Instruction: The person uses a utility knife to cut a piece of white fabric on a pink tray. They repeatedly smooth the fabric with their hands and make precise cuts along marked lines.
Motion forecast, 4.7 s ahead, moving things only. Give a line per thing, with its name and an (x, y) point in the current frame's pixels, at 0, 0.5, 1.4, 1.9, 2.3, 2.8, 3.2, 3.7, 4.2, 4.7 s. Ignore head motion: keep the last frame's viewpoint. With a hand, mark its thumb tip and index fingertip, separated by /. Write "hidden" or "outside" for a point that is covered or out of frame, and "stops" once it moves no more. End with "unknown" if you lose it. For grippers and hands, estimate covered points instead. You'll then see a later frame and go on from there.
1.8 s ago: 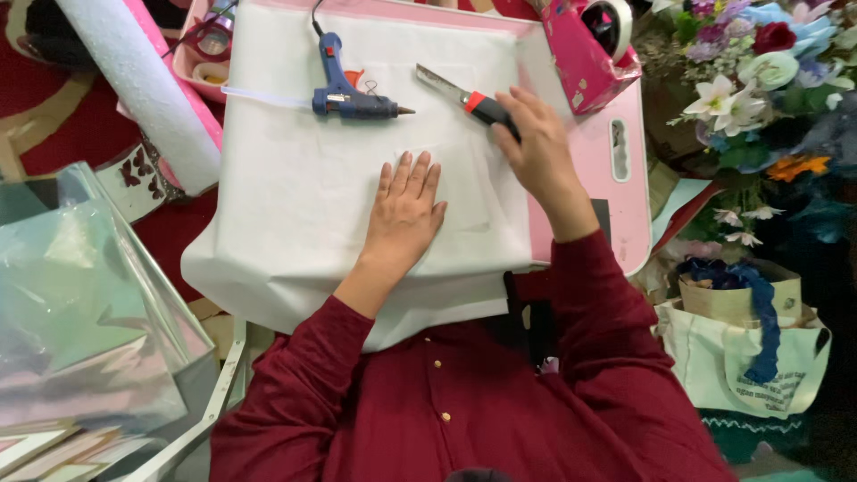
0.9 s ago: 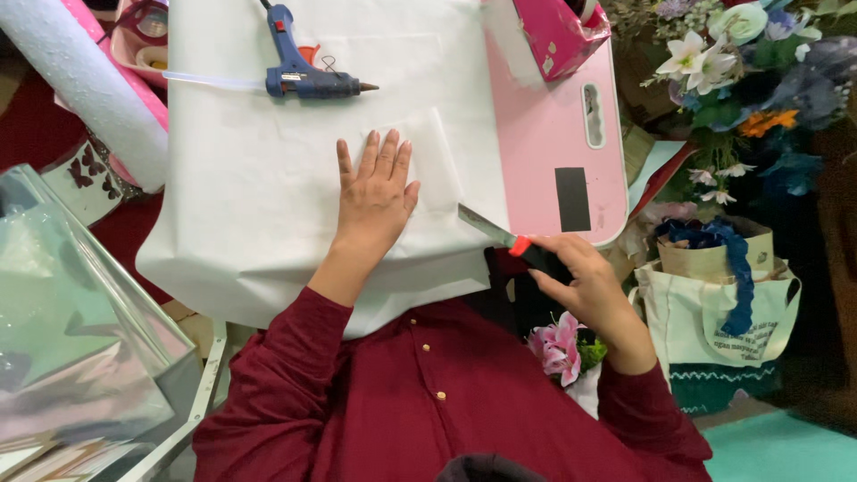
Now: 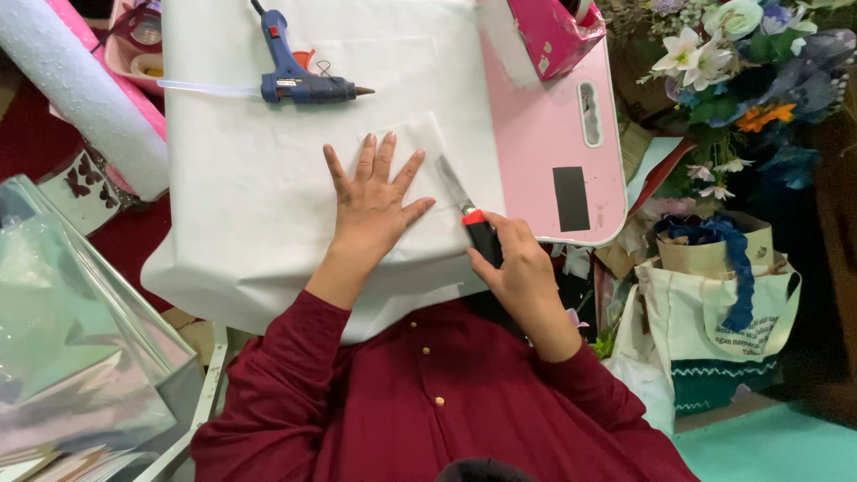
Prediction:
black and red utility knife: (474, 220) (478, 222) (475, 206) (475, 198) (475, 183) (466, 171) (471, 162) (471, 155) (463, 78) (427, 66)
left hand: (433, 200)/(422, 156) (435, 200)/(424, 156) (433, 201)/(424, 156) (432, 201)/(423, 156) (434, 201)/(423, 156) (433, 201)/(423, 157) (434, 201)/(422, 156) (433, 204)/(422, 157) (432, 204)/(421, 157) (436, 203)/(405, 135)
right hand: (471, 251)/(485, 215) (475, 251)/(490, 218) (477, 235)/(485, 200) (478, 229)/(484, 193) (477, 212)/(482, 178) (471, 201)/(476, 166) (479, 190)/(481, 155) (476, 184)/(480, 148) (469, 112)/(472, 72) (413, 142)/(410, 97)

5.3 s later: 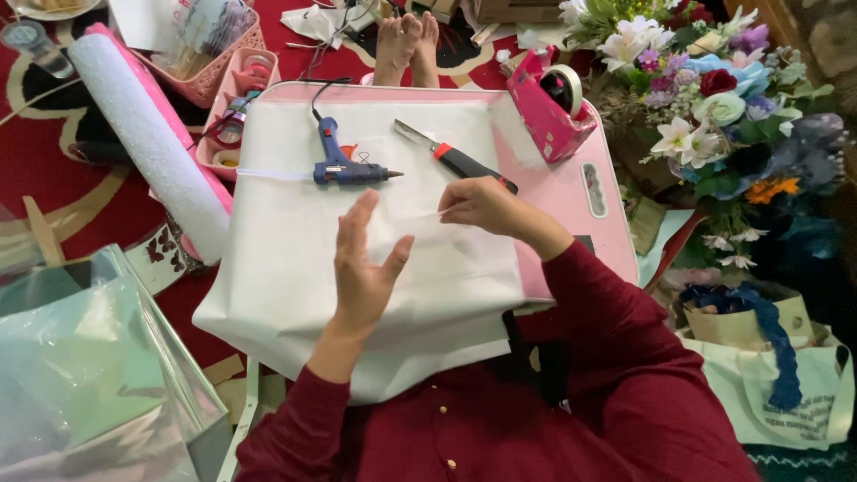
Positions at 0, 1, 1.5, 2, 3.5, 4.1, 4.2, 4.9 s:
black and red utility knife: (447, 154) (447, 154) (447, 154) (447, 154) (447, 154) (421, 164) (426, 167) (469, 159)
small folded white fabric piece: (426, 230) (543, 99) (532, 128) (542, 130) (509, 132) stops
larger white fabric sheet: hidden hidden hidden hidden (386, 257) (385, 257) (386, 259) (441, 276)
pink tape dispenser: (550, 106) (592, 99) (578, 76) (585, 62) (547, 98) stops
blue glue gun: (340, 167) (340, 167) (340, 167) (340, 167) (332, 151) (320, 132) stops
left hand: (411, 239)/(372, 196) (523, 93)/(503, 99) (522, 115)/(515, 123) (519, 124)/(512, 131) (403, 282)/(403, 263) (390, 285)/(401, 275) (390, 292)/(401, 279) (412, 317)/(435, 293)
right hand: (445, 222)/(444, 214) (589, 121)/(641, 65) (591, 109)/(648, 62) (595, 97)/(659, 43) (369, 165)/(351, 136) (386, 156)/(374, 129) (421, 169)/(415, 142) (480, 335)/(460, 235)

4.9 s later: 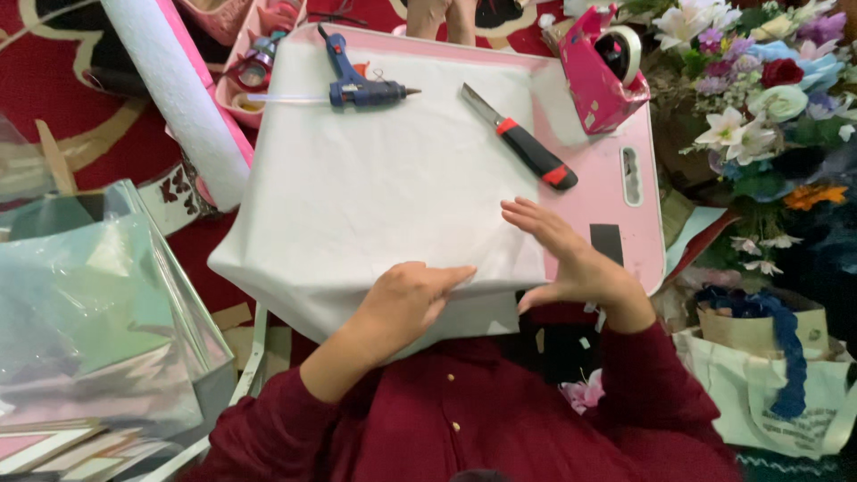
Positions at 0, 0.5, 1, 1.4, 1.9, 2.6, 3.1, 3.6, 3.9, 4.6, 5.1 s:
larger white fabric sheet: (475, 254) (505, 236) (466, 233) (454, 224) (454, 230) (456, 208) (454, 203) (445, 196) (443, 190) stops
left hand: (444, 294)/(470, 272) (469, 278)/(483, 252) (441, 249)/(437, 193) (434, 213)/(405, 178) (423, 215)/(418, 185) (427, 214)/(406, 172) (451, 216)/(445, 188) (450, 222)/(434, 179) (457, 203)/(435, 166) (442, 210)/(425, 174) (442, 210)/(424, 174)
right hand: (514, 320)/(505, 213) (540, 238)/(535, 226) (510, 180)/(505, 153) (491, 179)/(491, 143) (501, 197)/(511, 164) (443, 198)/(448, 167) (437, 181)/(446, 143) (463, 190)/(462, 156) (461, 207)/(460, 171) (466, 201)/(468, 169) (466, 217)/(467, 182)

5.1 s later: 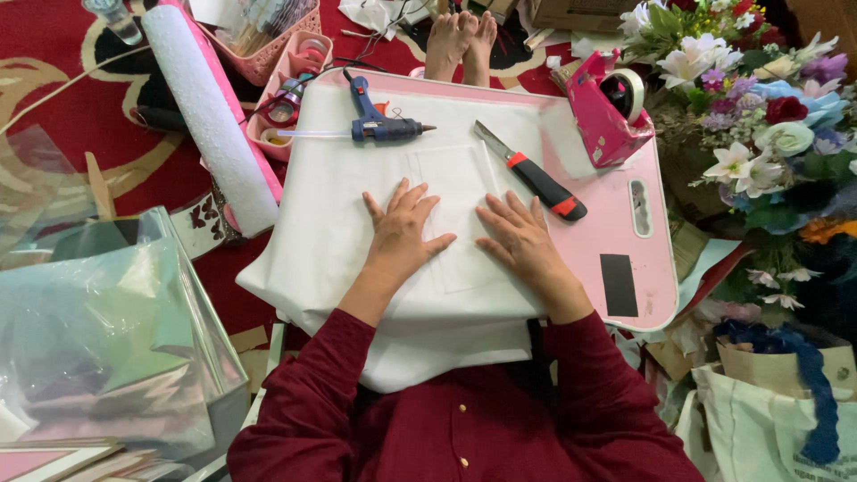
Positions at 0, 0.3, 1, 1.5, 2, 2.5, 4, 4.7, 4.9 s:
left hand: (454, 237)/(437, 203) (453, 233)/(435, 204) (444, 221)/(425, 184) (453, 234)/(432, 180) (447, 234)/(426, 177) stops
right hand: (477, 244)/(478, 210) (485, 235)/(480, 209) (482, 241)/(476, 214) (483, 240)/(478, 210) (479, 248)/(476, 215) (476, 251)/(475, 215) (471, 264)/(472, 214) stops

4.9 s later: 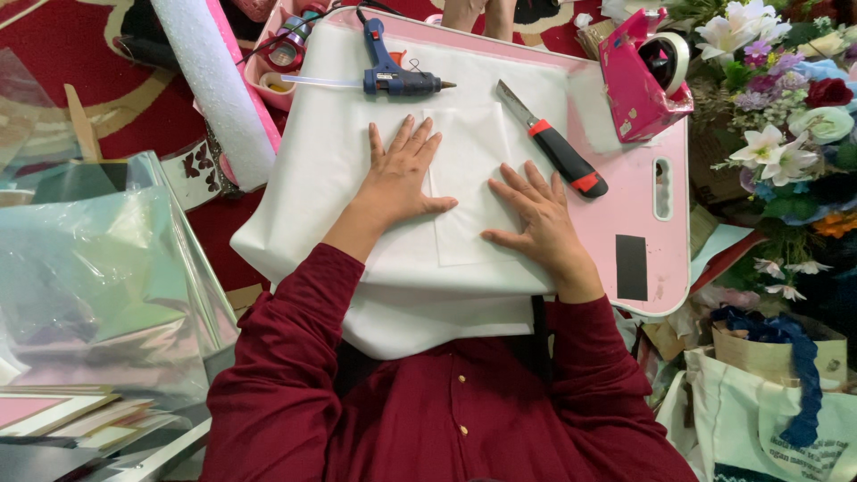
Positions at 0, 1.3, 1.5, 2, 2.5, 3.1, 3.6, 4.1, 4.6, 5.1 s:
black and red utility knife: (544, 134) (544, 134) (544, 134) (544, 134) (546, 130) (593, 297) (561, 313) (541, 300) (531, 278) (524, 271)
larger white fabric sheet: (466, 186) (468, 185) (475, 187) (483, 186) (480, 186) stops
left hand: (456, 204)/(438, 138) (438, 139)/(423, 99) (490, 177)/(485, 138) (487, 186)/(470, 146) (501, 193)/(469, 144) (513, 210)/(484, 151) stops
right hand: (483, 238)/(490, 183) (486, 240)/(495, 182) (486, 240)/(494, 181) (488, 239)/(497, 183) (552, 163)/(557, 133) (602, 336)/(605, 298) (576, 349)/(576, 312) (543, 343)/(553, 303) (524, 318)/(538, 282) (514, 308)/(525, 274)

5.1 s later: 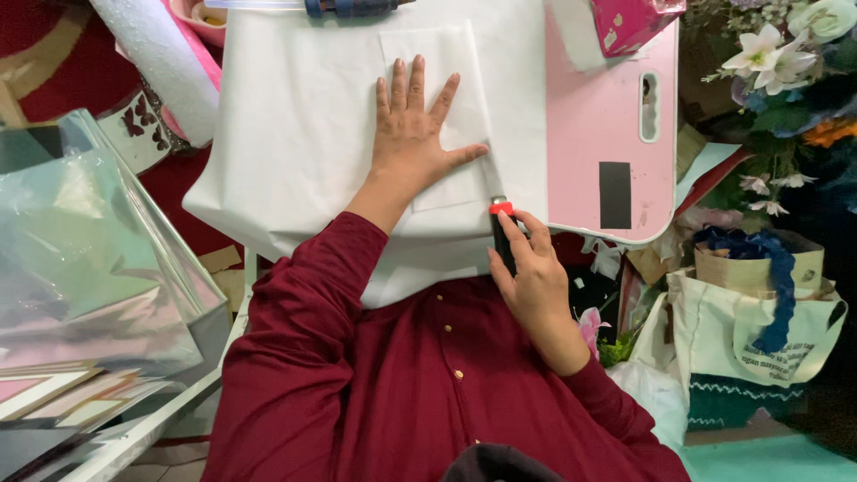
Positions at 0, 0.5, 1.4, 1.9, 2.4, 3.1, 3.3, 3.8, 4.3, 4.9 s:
black and red utility knife: (501, 212) (501, 207) (504, 209) (503, 211) (506, 212) (509, 209) (514, 219) (523, 236) (513, 205) (519, 202)
right hand: (492, 252)/(502, 215) (492, 249)/(502, 211) (497, 251)/(505, 212) (494, 253)/(501, 212) (496, 255)/(504, 214) (502, 249)/(508, 212) (506, 259)/(511, 222) (519, 273)/(521, 238) (511, 245)/(511, 210) (521, 242)/(517, 206)

